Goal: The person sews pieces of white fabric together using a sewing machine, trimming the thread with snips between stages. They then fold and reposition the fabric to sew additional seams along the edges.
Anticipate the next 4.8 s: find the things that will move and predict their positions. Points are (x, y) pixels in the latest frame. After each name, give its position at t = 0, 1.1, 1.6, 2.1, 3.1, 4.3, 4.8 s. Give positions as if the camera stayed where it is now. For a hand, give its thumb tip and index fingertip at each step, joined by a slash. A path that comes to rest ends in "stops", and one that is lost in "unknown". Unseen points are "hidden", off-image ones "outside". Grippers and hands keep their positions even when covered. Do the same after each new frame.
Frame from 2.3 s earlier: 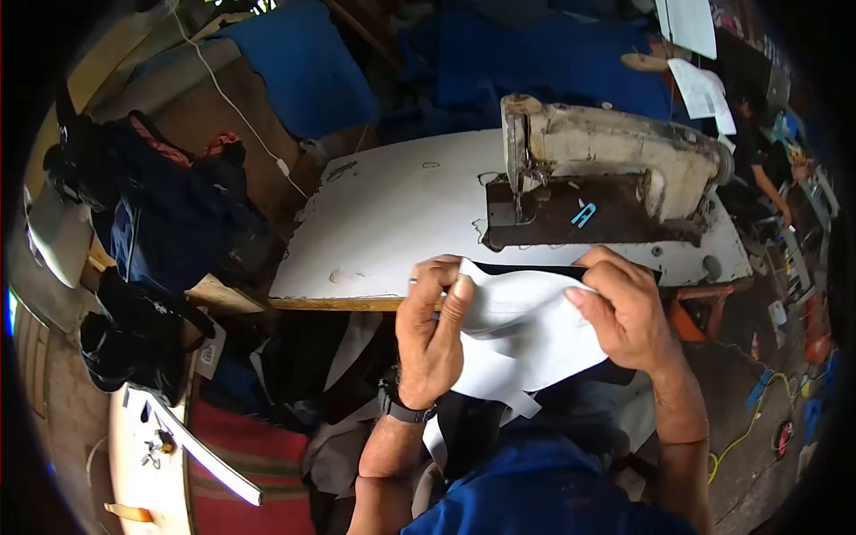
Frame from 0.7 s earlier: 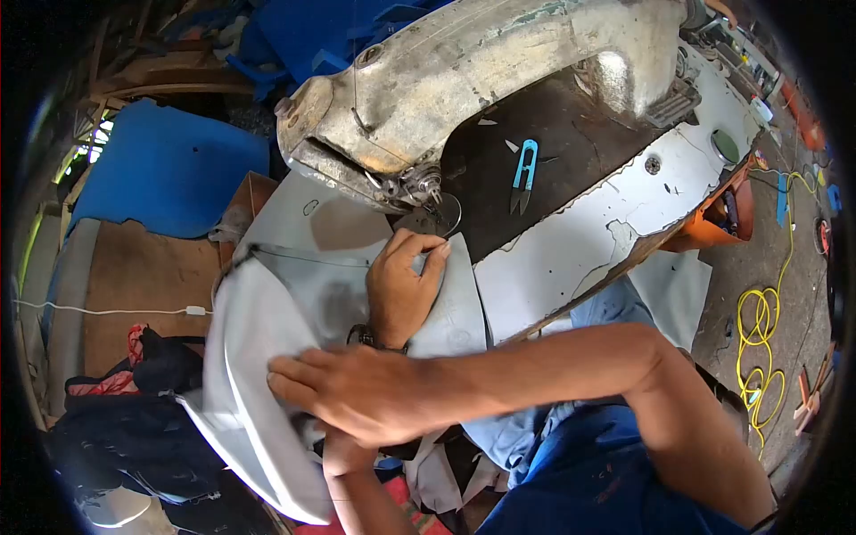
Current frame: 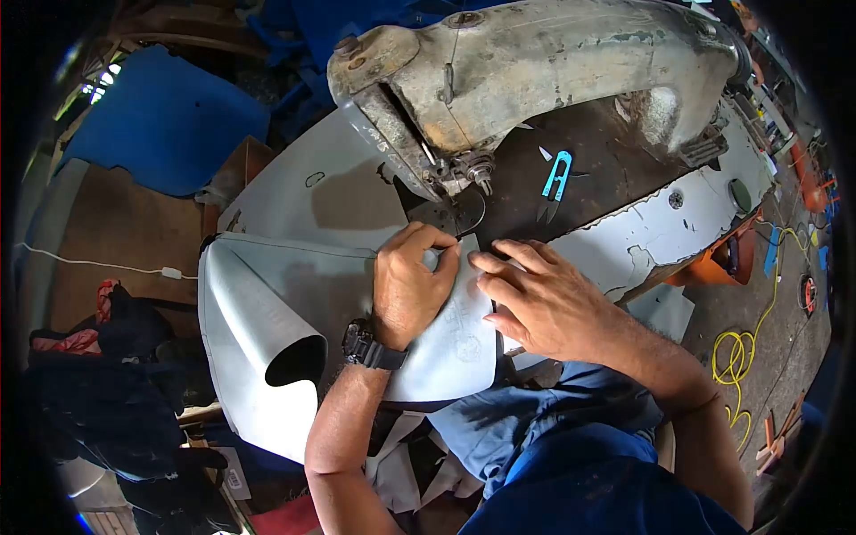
white fabric piece with black backing: (341, 321) (352, 318) (348, 318) (344, 311) (342, 307) (330, 385) (330, 385)
sewing machine handwheel: (737, 60) (737, 60) (727, 44) (727, 46) (734, 55) (743, 60) (743, 60)
left hand: (452, 248)/(446, 243) (445, 217)/(429, 201) (447, 218)/(436, 206) (446, 217)/(437, 212) (443, 216)/(435, 213) (407, 138)/(405, 129) (404, 201)/(412, 197)
right hand: (490, 321)/(487, 283) (487, 272)/(484, 243) (725, 19)/(719, 14) (725, 22)/(715, 8) (737, 33)/(727, 25) (463, 196)/(468, 205) (482, 202)/(479, 202)

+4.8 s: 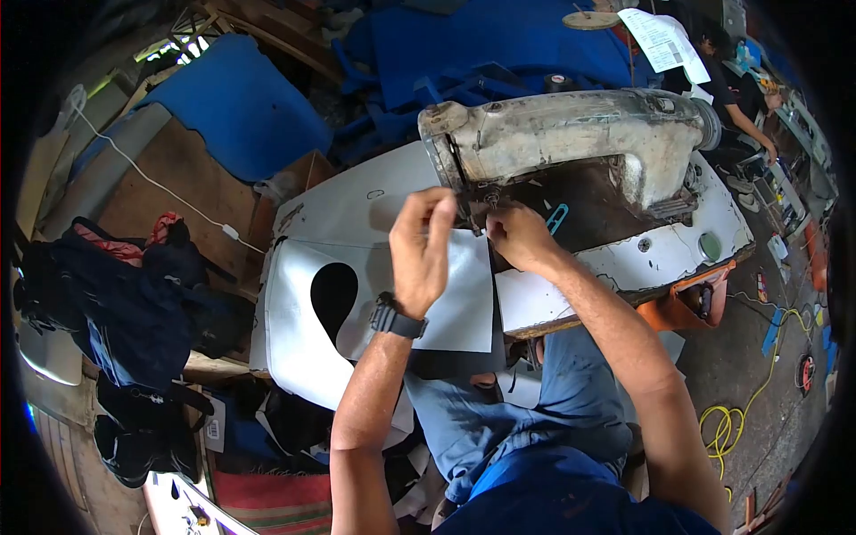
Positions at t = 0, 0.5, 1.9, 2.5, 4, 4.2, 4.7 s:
white fabric piece with black backing: (372, 297) (380, 295) (383, 308) (390, 305) (392, 294) (388, 293) (386, 282)
left hand: (445, 199)/(449, 202) (481, 258)/(483, 251) (451, 349)/(468, 313) (451, 346)/(467, 329) (455, 355)/(491, 303) (448, 354)/(490, 303) (452, 337)/(485, 298)
right hand: (494, 228)/(493, 229) (502, 239)/(508, 239) (575, 308)/(576, 297) (512, 340)/(508, 310) (503, 341)/(499, 331) (501, 342)/(496, 330) (494, 340)/(489, 328)

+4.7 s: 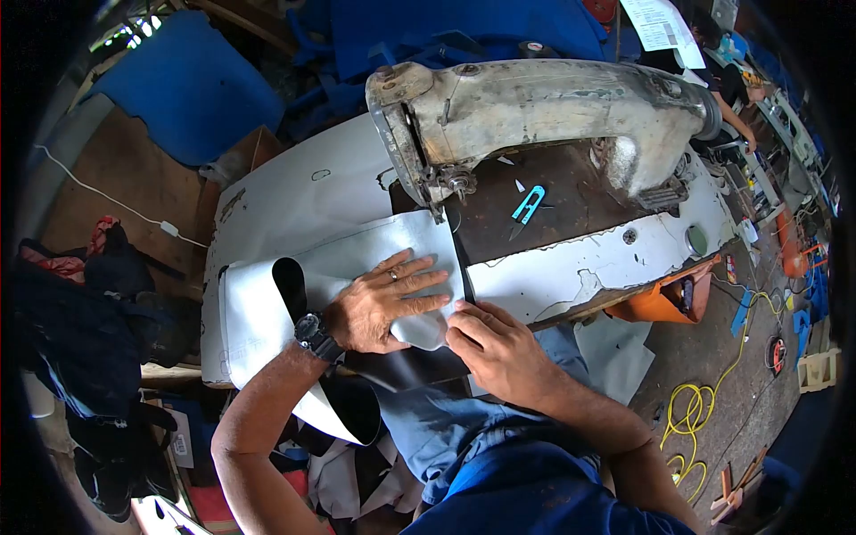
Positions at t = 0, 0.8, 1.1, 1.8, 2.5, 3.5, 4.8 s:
white fabric piece with black backing: (334, 284) (347, 306) (346, 308) (340, 295) (335, 278) (330, 262) (309, 247)
left hand: (413, 343)/(450, 299) (429, 344)/(452, 325) (436, 351)/(453, 333) (440, 341)/(449, 325) (430, 296)/(439, 282) (431, 286)/(440, 270) (413, 266)/(429, 251)
right hand: (463, 349)/(456, 336) (429, 401)/(418, 365) (426, 408)/(418, 369) (419, 409)/(408, 364) (399, 392)/(405, 327) (406, 369)/(406, 315) (434, 334)/(448, 281)

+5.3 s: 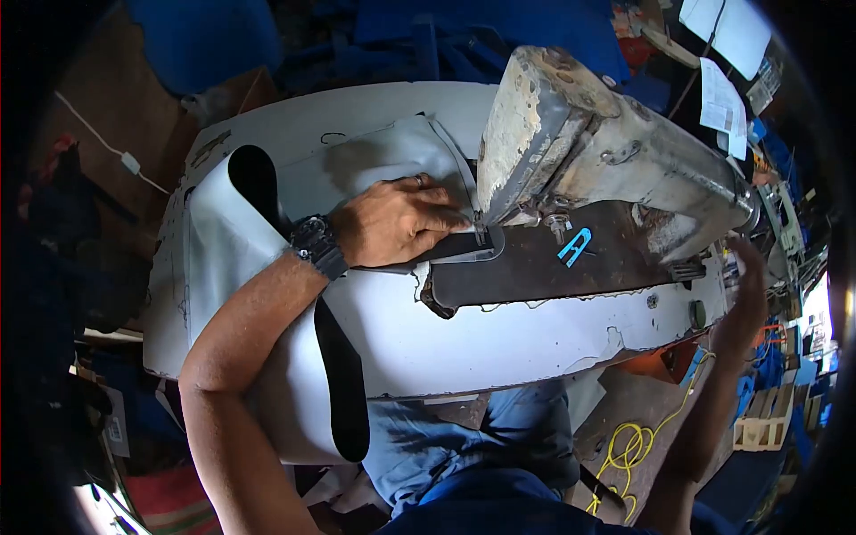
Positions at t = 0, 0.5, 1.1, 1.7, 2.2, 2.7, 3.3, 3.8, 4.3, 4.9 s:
white fabric piece with black backing: (297, 221) (305, 230) (290, 249) (310, 313) (310, 333) (301, 342) (313, 340) (352, 268) (305, 336) outside
light blue thread snips: (572, 249) (572, 249) (572, 249) (572, 249) (576, 251) (493, 302) hidden hidden hidden (601, 294)
left hand: (444, 234)/(465, 227) (441, 229)/(461, 209) (444, 250)/(449, 217) (420, 355)/(419, 342) (425, 386)/(420, 372) (427, 389)/(423, 372) (429, 392)/(426, 373) (357, 231)/(349, 206) (347, 254)/(344, 244) outside
right hand: (745, 268)/(734, 240) (740, 167)/(727, 171) (749, 214)/(742, 201) (753, 184)/(744, 175) (612, 304)/(600, 291) (511, 332)/(515, 320) (477, 353)/(474, 342) (559, 301)/(565, 286) (572, 299)/(583, 280) outside/(430, 514)

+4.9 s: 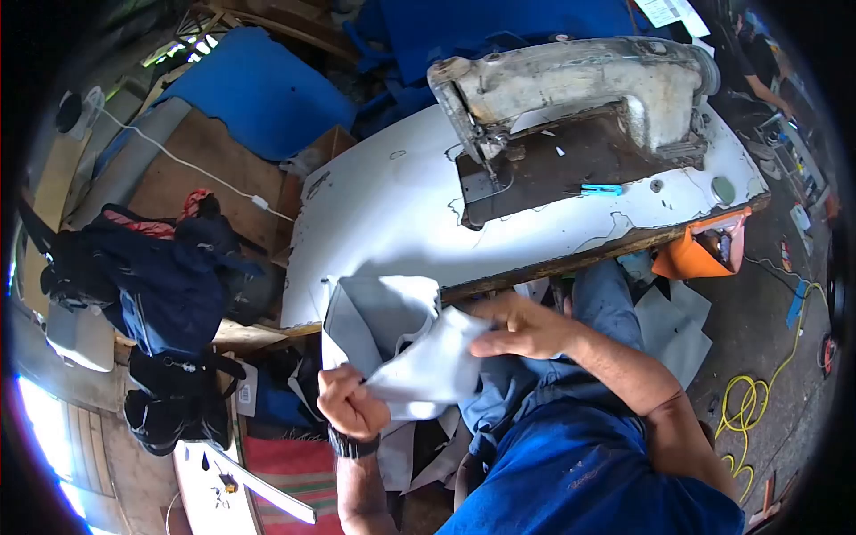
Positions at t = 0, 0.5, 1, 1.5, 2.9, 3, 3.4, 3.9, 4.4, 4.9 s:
white fabric piece with black backing: (399, 348) (445, 390) (468, 416) (391, 378) (411, 197) (414, 189) (418, 189) (422, 186) (417, 209) (407, 202)
left hand: (354, 383)/(349, 377) (391, 427)/(384, 430) (413, 400)/(408, 396) (263, 371)/(259, 366) (475, 145)/(479, 125) (475, 142)/(477, 120) (476, 146)/(478, 127) (475, 143)/(477, 126) (474, 165)/(477, 154) (485, 201)/(493, 190)
right hand: (468, 349)/(450, 341) (474, 394)/(429, 344) (460, 361)/(471, 354) (447, 417)/(428, 405) (504, 233)/(508, 207) (503, 229)/(508, 204) (498, 243)/(508, 215) (499, 243)/(513, 216) (507, 202)/(509, 195) (504, 198)/(510, 198)

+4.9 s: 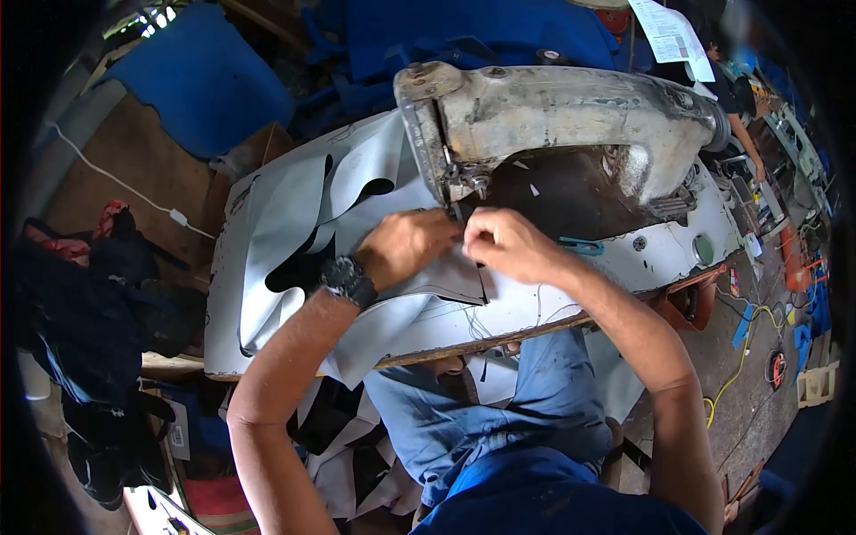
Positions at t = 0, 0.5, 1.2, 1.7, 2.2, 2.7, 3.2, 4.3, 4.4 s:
white fabric piece with black backing: (345, 247) (357, 233) (360, 245) (361, 274) (371, 269) (375, 264) (383, 260) (387, 253) (387, 253)
left hand: (441, 248)/(452, 234) (435, 256)/(454, 242) (430, 279)/(432, 264) (463, 307)/(454, 296) (461, 303)/(458, 296) (465, 308)/(461, 301) (466, 309)/(461, 306) (453, 291)/(468, 284) (453, 291)/(467, 285)
right hand: (468, 250)/(474, 249) (694, 79)/(705, 74) (720, 176)/(714, 167) (493, 293)/(476, 281) (490, 300)/(481, 289) (489, 292)/(478, 286) (495, 283)/(481, 280) (485, 284)/(489, 280) (485, 284)/(489, 279)

